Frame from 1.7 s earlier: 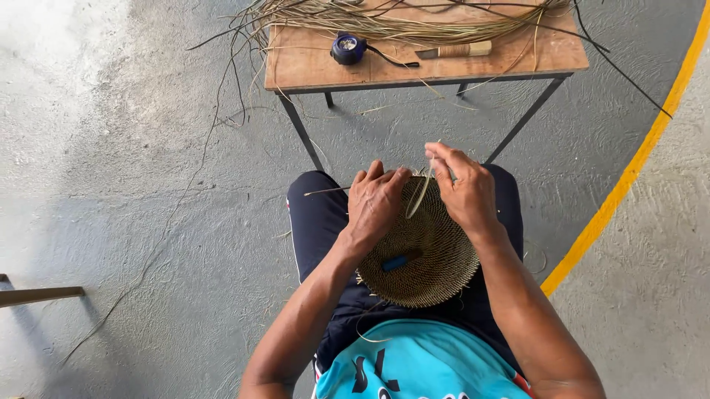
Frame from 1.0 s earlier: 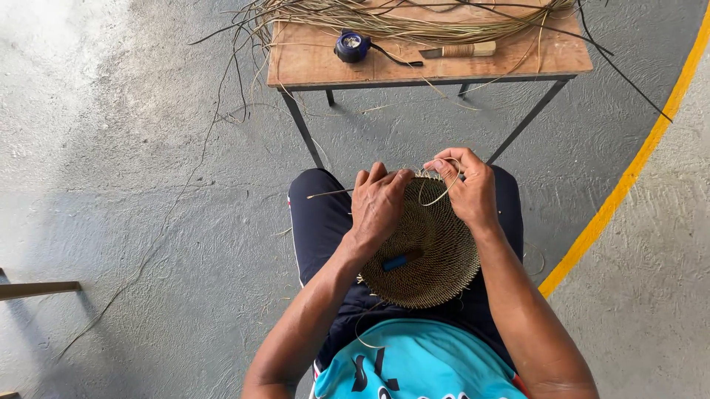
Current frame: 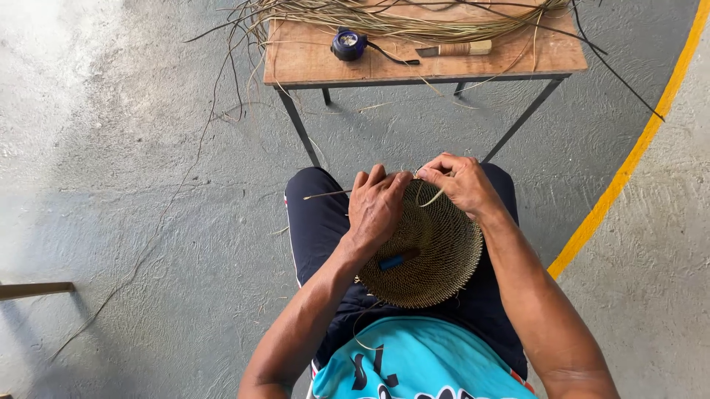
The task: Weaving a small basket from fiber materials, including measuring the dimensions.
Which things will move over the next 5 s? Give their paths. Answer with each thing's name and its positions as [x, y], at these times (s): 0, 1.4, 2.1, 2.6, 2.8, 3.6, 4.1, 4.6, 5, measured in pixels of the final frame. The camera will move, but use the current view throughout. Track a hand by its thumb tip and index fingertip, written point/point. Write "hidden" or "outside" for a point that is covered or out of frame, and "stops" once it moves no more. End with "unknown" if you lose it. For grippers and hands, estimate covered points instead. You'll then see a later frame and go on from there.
pale fiber weaving strand: [437, 196] [415, 189] [424, 202] [435, 197] [439, 201] [442, 199] [440, 195] [434, 195] [439, 167]
right hand: [422, 174]/[422, 174] [397, 219]/[397, 215] [438, 156]/[432, 146] [420, 162]/[421, 158] [418, 169]/[419, 164] [416, 173]/[414, 172] [416, 173]/[416, 174] [413, 175]/[412, 176] [418, 198]/[421, 193]

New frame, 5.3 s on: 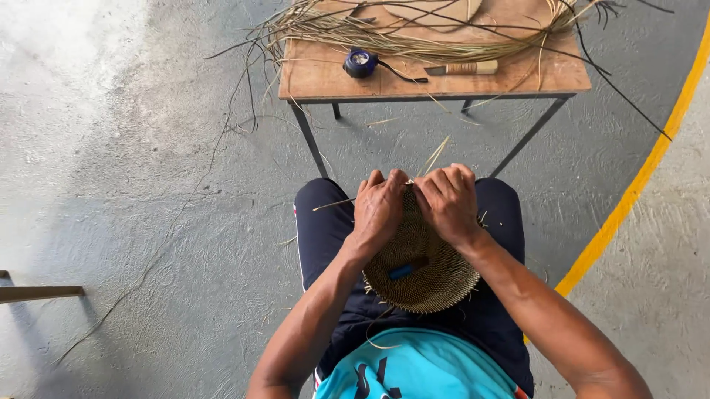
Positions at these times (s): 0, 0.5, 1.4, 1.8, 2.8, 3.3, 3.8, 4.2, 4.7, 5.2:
pale fiber weaving strand: [442, 147] [436, 143] [416, 198] [416, 222] [452, 212] [444, 218] [446, 210] [446, 208] [444, 205] [441, 177]
left hand: [404, 187]/[404, 180] [405, 186]/[404, 182] [406, 185]/[402, 182] [403, 186]/[396, 187] [413, 199]/[415, 190] [413, 199]/[414, 192] [409, 203]/[413, 192] [406, 205]/[414, 193] [407, 202]/[412, 194] [411, 192]/[411, 187]
right hand: [414, 184]/[420, 181] [412, 190]/[415, 184] [411, 224]/[416, 220] [406, 259]/[395, 254] [432, 180]/[434, 177] [427, 189]/[427, 184] [424, 190]/[424, 189] [424, 189]/[424, 190] [421, 191]/[422, 190] [422, 214]/[426, 208]

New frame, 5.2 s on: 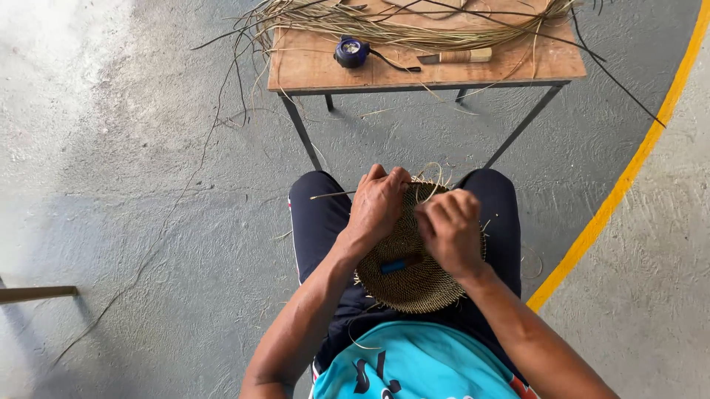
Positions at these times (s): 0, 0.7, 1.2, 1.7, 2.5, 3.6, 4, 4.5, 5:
pale fiber weaving strand: [437, 170] [402, 211] [407, 217] [401, 268] stops
dark fiber rim strand: [335, 194] [331, 194] [329, 195] [339, 183] [328, 221] [376, 214] [373, 219] [385, 227] [385, 233]
left hand: [406, 185]/[406, 179] [400, 181]/[398, 179] [401, 179]/[397, 178] [409, 195]/[414, 182] [400, 205]/[382, 197] [358, 229]/[356, 223] [355, 235]/[354, 228] [373, 257]/[371, 251] [383, 261]/[375, 260]
right hand: [417, 207]/[421, 201] [397, 232]/[407, 223] [399, 262]/[389, 255] [441, 186]/[446, 166] [432, 200]/[443, 195] [418, 202]/[433, 194] [411, 207]/[423, 198] [405, 208]/[418, 200] [401, 208]/[418, 199]

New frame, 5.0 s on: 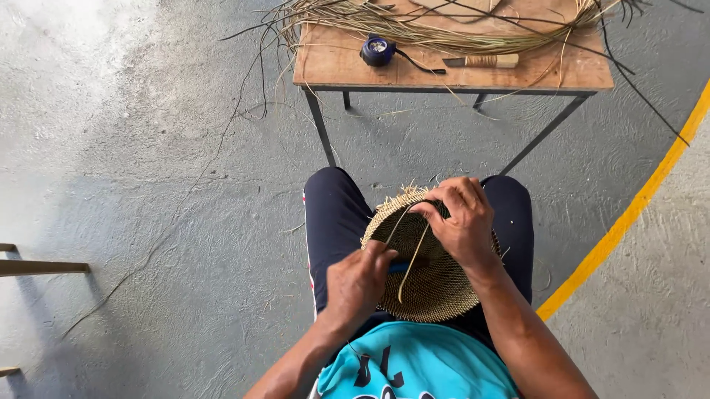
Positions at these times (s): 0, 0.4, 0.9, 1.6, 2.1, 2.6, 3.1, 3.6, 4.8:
pale fiber weaving strand: [412, 260] [412, 260] [412, 260] [412, 260] [412, 260] [441, 203] [480, 206] [472, 202] [465, 211]
dark fiber rim strand: [395, 227] [388, 228] [391, 228] [343, 218] [358, 200] [362, 197] [355, 210] stops
left hand: [391, 255]/[383, 254] [384, 253]/[376, 254] [392, 252]/[381, 251] [410, 195]/[407, 187] [420, 192]/[430, 180] [419, 198]/[432, 180] [412, 191]/[420, 178] stops
right hand: [413, 204]/[430, 195] [398, 211]/[410, 202] [393, 217]/[407, 202] [453, 203]/[460, 193] [450, 195]/[456, 188] [444, 210]/[447, 192] [501, 159]/[506, 148] [465, 173]/[466, 169] [450, 185]/[448, 185]

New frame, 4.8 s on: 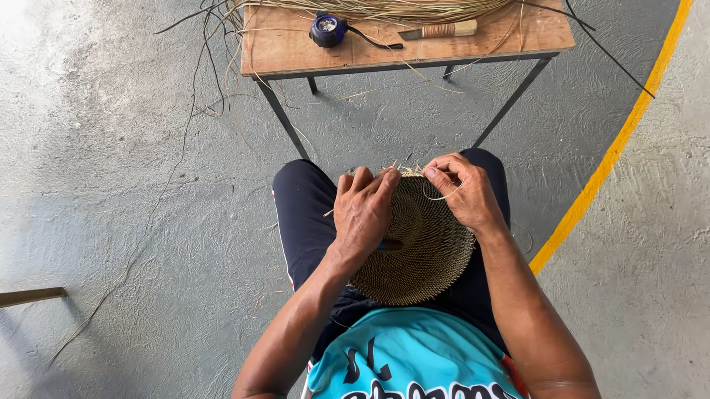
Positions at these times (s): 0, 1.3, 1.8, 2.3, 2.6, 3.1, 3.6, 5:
small woven basket: [409, 239] [408, 242] [406, 230] [428, 206] [418, 189] [408, 180] [407, 221] [323, 194]
pale fiber weaving strand: [446, 196] [439, 190] [445, 154] [490, 128] [488, 131] [495, 160] [499, 245] [242, 211]
dark fiber rim strand: [331, 212] [329, 213] [403, 164] [416, 127] [428, 99] [452, 112] [476, 174] [320, 126]
left hand: [389, 185]/[397, 172] [385, 192]/[395, 178] [388, 170]/[397, 160] [312, 139]/[304, 123] [355, 219]/[349, 190] [329, 167]/[356, 163] [340, 177]/[362, 190] [299, 157]/[305, 150]
right hand: [428, 171]/[427, 169] [426, 176]/[426, 177] [452, 196]/[458, 174] [482, 192]/[481, 171] [470, 194]/[466, 171] [469, 210]/[461, 195] [448, 264]/[448, 247] [427, 264]/[425, 258]

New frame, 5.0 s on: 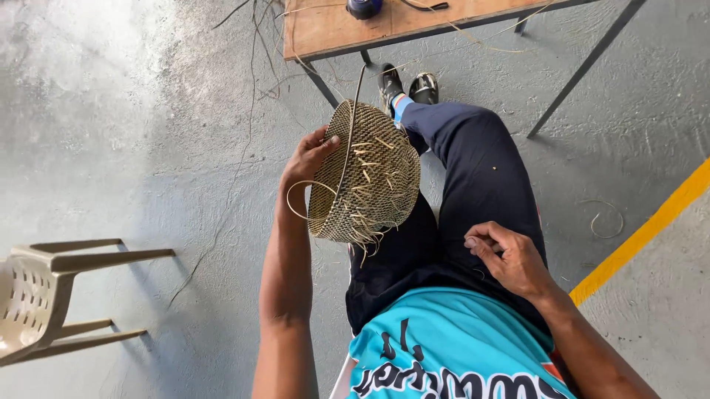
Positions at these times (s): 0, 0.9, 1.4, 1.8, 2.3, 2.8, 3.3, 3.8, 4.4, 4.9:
small woven basket: [364, 173] [350, 174] [348, 170] [351, 164] [348, 174] [337, 188] [336, 188] [334, 189] [329, 197] [331, 210]
pale fiber weaving strand: [291, 194] [269, 196] [263, 180] [269, 162] [261, 194] [261, 215] [257, 215] [257, 215] [262, 226] [264, 288]
dark fiber rim strand: [355, 105] [329, 106] [324, 95] [329, 89] [321, 101] [293, 131] [290, 130] [288, 130] [279, 146] [276, 186]
left hand: [336, 139]/[344, 131] [323, 143]/[331, 136] [324, 144]/[333, 139] [324, 143]/[332, 135] [323, 146]/[332, 138] [309, 157]/[315, 149] [308, 172]/[308, 143] [306, 176]/[308, 145] [301, 178]/[299, 152] [308, 165]/[310, 156]

